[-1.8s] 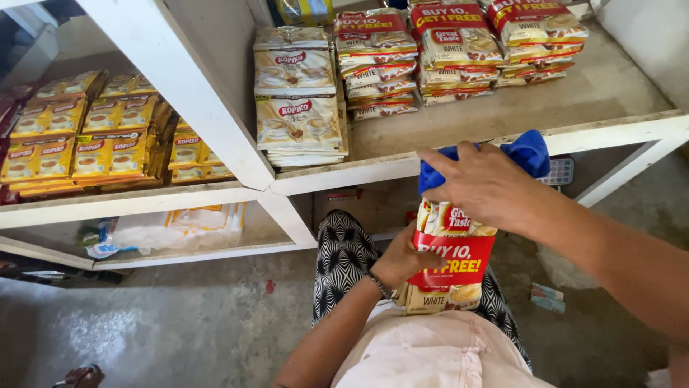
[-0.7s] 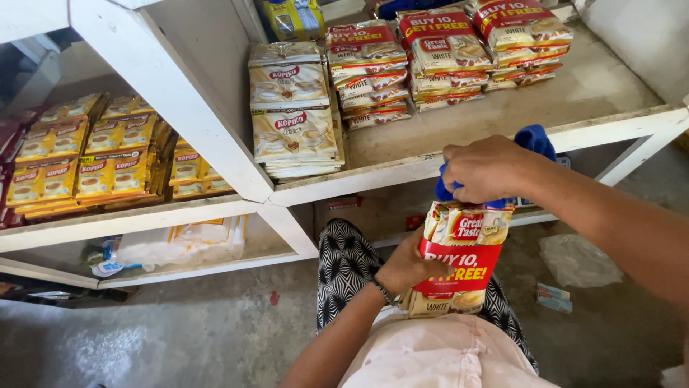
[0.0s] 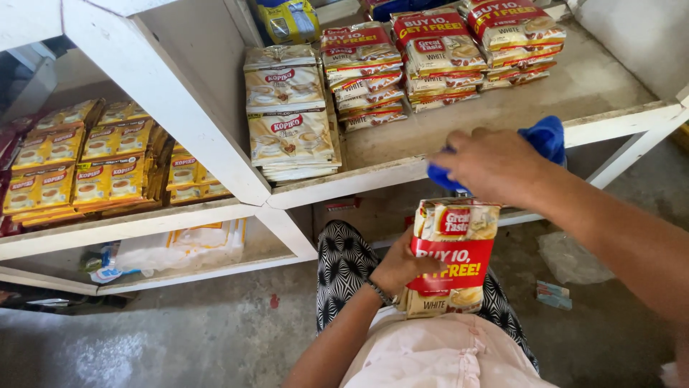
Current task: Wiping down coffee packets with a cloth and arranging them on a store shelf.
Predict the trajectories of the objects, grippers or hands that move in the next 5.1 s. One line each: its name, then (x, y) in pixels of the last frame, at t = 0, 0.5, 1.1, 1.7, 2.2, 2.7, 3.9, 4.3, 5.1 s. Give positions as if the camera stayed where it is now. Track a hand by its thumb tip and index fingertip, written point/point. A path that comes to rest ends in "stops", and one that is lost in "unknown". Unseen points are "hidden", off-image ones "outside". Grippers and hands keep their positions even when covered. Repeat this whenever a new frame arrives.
red-banded Great Taste coffee packet bundle: (449, 259) (438, 266) (433, 264) (423, 255) (417, 235) (417, 195) (390, 199) (399, 196) (393, 189)
blue cloth: (511, 154) (429, 228) (417, 208) (435, 193) (430, 174) (450, 141) (434, 193) (451, 189) (444, 182)
left hand: (449, 268)/(439, 230) (426, 270)/(418, 239) (423, 273)/(412, 237) (406, 268)/(401, 236) (385, 215)/(395, 224) (381, 223)/(393, 211) (386, 250)/(383, 221) (376, 223)/(386, 211) (388, 212)/(386, 199)
right hand: (451, 175)/(434, 161) (416, 256)/(398, 245) (404, 215)/(396, 197) (436, 191)/(439, 174) (417, 194)/(438, 150) (433, 154)/(460, 126) (430, 206)/(439, 184) (441, 207)/(454, 168) (439, 196)/(447, 167)

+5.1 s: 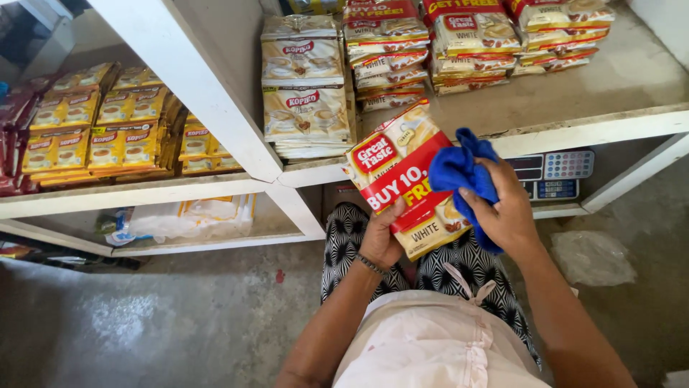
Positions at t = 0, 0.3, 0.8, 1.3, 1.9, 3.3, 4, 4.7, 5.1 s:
red-banded Great Taste coffee packet bundle: (410, 180) (411, 174) (405, 174) (403, 177) (400, 169) (422, 204) (435, 216) (417, 228) (433, 225)
blue cloth: (466, 178) (439, 191) (439, 188) (473, 154) (408, 232) (459, 165) (486, 191) (444, 221) (386, 288)
left hand: (403, 204)/(401, 190) (401, 191)/(403, 183) (388, 195)/(395, 188) (383, 194)/(392, 188) (369, 193)/(398, 194) (422, 237)/(416, 205) (417, 221)/(403, 208) (395, 208)/(419, 202) (374, 207)/(410, 205)
right hand: (460, 191)/(472, 162) (426, 223)/(438, 211) (433, 214)/(443, 203) (458, 173)/(474, 166) (419, 279)/(409, 242) (444, 182)/(463, 149) (472, 171)/(480, 160) (436, 226)/(443, 201) (397, 319)/(368, 294)

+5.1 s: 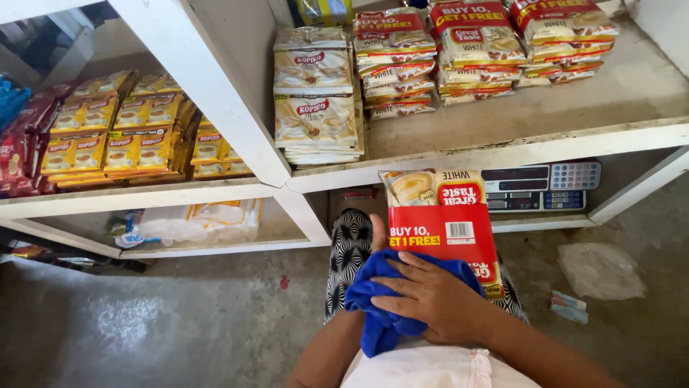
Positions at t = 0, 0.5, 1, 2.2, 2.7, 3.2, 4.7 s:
red-banded Great Taste coffee packet bundle: (439, 233) (435, 231) (439, 247) (422, 224) (426, 234) (420, 235) (426, 215)
blue cloth: (393, 293) (389, 289) (418, 189) (390, 241) (428, 175) (454, 225) (507, 231)
left hand: (381, 214)/(417, 212) (386, 221)/(420, 217) (389, 236)/(423, 228) (379, 227)/(405, 216) (389, 240)/(404, 223) (387, 237)/(401, 222) (402, 237)/(411, 221)
right hand: (403, 324)/(374, 298) (399, 318)/(369, 293) (422, 202)/(414, 162) (393, 266)/(381, 234) (426, 178)/(430, 151) (450, 233)/(454, 205) (486, 251)/(499, 230)

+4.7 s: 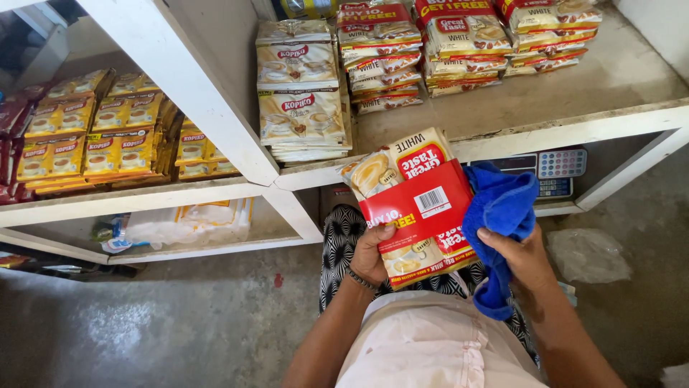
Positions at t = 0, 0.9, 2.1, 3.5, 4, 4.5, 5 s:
red-banded Great Taste coffee packet bundle: (417, 208) (416, 208) (405, 206) (441, 247) (442, 247) (448, 245) (444, 251)
blue cloth: (498, 221) (488, 201) (451, 255) (446, 179) (447, 187) (456, 177) (456, 210)
left hand: (394, 232)/(402, 215) (396, 225)/(404, 212) (383, 215)/(404, 209) (429, 265)/(432, 241) stops
right hand: (478, 241)/(490, 220) (471, 221)/(490, 198) (453, 287)/(450, 253) (439, 197)/(433, 161) (448, 208)/(434, 164) (440, 174)/(448, 147) (451, 231)/(454, 214)

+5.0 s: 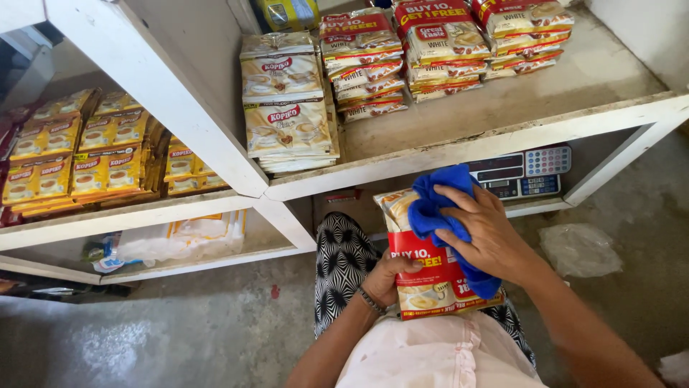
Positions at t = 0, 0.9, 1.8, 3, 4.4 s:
red-banded Great Taste coffee packet bundle: (435, 253) (419, 253) (424, 231) (421, 254) (418, 245)
blue cloth: (444, 212) (433, 205) (491, 219) (461, 196) (484, 208)
left hand: (420, 270)/(425, 245) (412, 269)/(417, 245) (388, 237)/(390, 226) (393, 253)/(391, 236) (389, 247)/(385, 231)
right hand: (439, 234)/(442, 216) (426, 217)/(435, 192) (482, 207)/(477, 203) (449, 205)/(460, 168) (478, 200)/(481, 191)

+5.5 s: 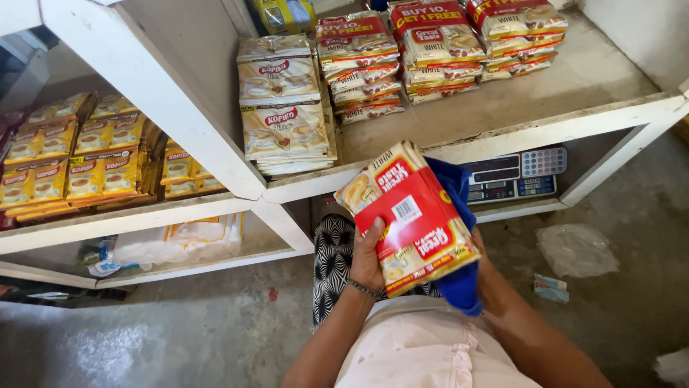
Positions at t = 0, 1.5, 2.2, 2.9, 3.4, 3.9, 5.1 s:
red-banded Great Taste coffee packet bundle: (407, 218) (421, 249) (405, 220) (406, 225) (411, 226) (396, 215) (415, 203)
blue cloth: (458, 221) (410, 182) (378, 262) (440, 195) (449, 196) (424, 192) (397, 250)
left hand: (382, 222)/(376, 213) (358, 227)/(401, 224) (352, 243)/(381, 234) (357, 221)/(375, 214) (384, 228)/(380, 217) (374, 225)/(366, 210) (376, 215)/(384, 211)
right hand: (454, 206)/(443, 203) (404, 202)/(403, 166) (385, 306)/(368, 263) (441, 208)/(438, 193) (443, 199)/(440, 189) (426, 219)/(418, 191) (412, 278)/(409, 264)

